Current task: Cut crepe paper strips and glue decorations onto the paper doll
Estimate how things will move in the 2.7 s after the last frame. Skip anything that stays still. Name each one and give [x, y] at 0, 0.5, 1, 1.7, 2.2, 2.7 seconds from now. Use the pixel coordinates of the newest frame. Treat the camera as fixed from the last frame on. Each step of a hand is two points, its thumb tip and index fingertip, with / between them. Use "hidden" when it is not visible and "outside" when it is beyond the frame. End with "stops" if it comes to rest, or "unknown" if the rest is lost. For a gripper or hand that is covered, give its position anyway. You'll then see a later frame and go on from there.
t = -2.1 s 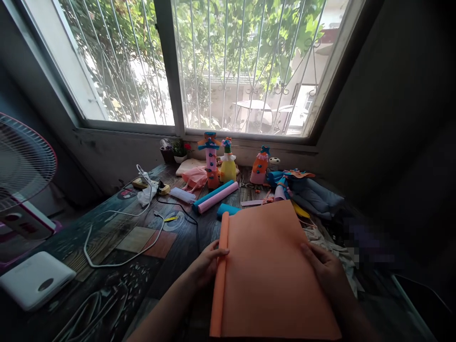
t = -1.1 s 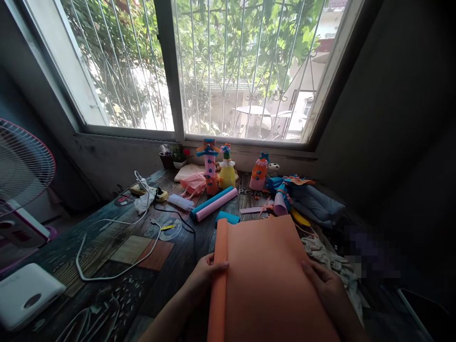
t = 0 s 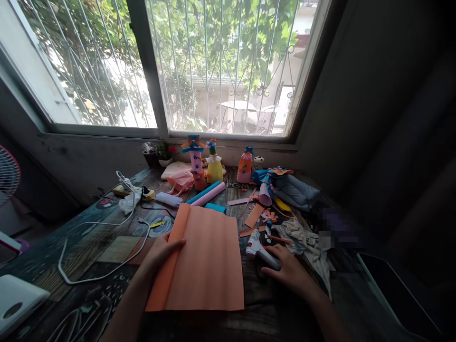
orange crepe paper roll: [199, 260] [200, 255] [204, 252] [204, 252] [206, 253] [208, 254]
white hot glue gun: [258, 249] [266, 232] [307, 236] [311, 257] [307, 251] [307, 251]
black scissors: hidden [268, 260] [268, 260] [268, 260] [266, 253] [278, 240]
left hand: [188, 240]/[184, 234] [186, 236]/[183, 230] [188, 236]/[185, 229] [191, 235]/[188, 229] [197, 239]/[194, 230] [197, 239]/[195, 230]
right hand: [266, 265]/[263, 249] [276, 246]/[269, 237] [305, 234]/[303, 237] [315, 249]/[317, 266] [259, 264]/[270, 247] [277, 248]/[277, 238]

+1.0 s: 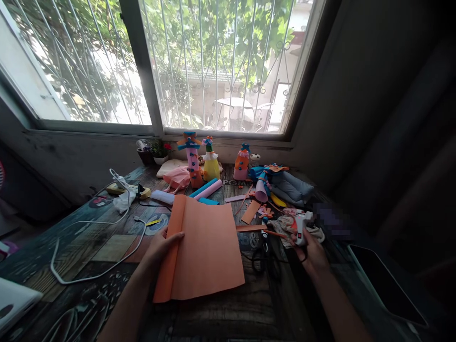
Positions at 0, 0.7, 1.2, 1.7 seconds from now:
white hot glue gun: [301, 229] [304, 250] [300, 243] [300, 243]
black scissors: [264, 253] [264, 253] [262, 247] [273, 234]
left hand: [185, 233]/[182, 227] [188, 232]/[185, 226] [194, 235]/[191, 227] [194, 235]/[192, 227]
right hand: [299, 229]/[297, 231] [308, 243]/[311, 258] [255, 258]/[265, 242] [273, 242]/[272, 233]

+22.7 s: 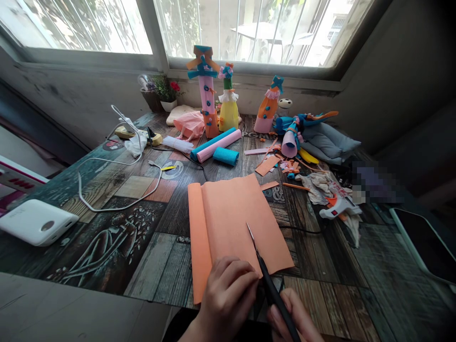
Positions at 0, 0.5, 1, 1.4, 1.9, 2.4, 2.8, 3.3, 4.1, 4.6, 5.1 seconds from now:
black scissors: hidden hidden [262, 262] [261, 259] [261, 260] [260, 258] [260, 257] [260, 254] [258, 252] [258, 249] [257, 246]

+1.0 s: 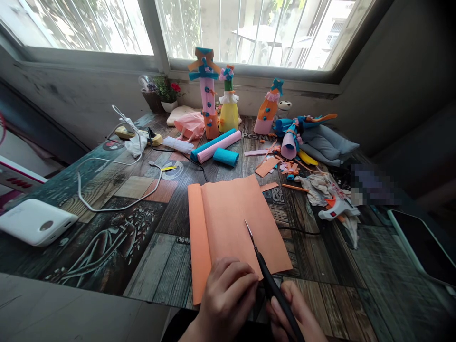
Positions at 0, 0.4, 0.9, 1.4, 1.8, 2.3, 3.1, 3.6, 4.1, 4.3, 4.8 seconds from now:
black scissors: [261, 263] [261, 260] [261, 260] [260, 259] [259, 258] [259, 254] [258, 253] [258, 250] stops

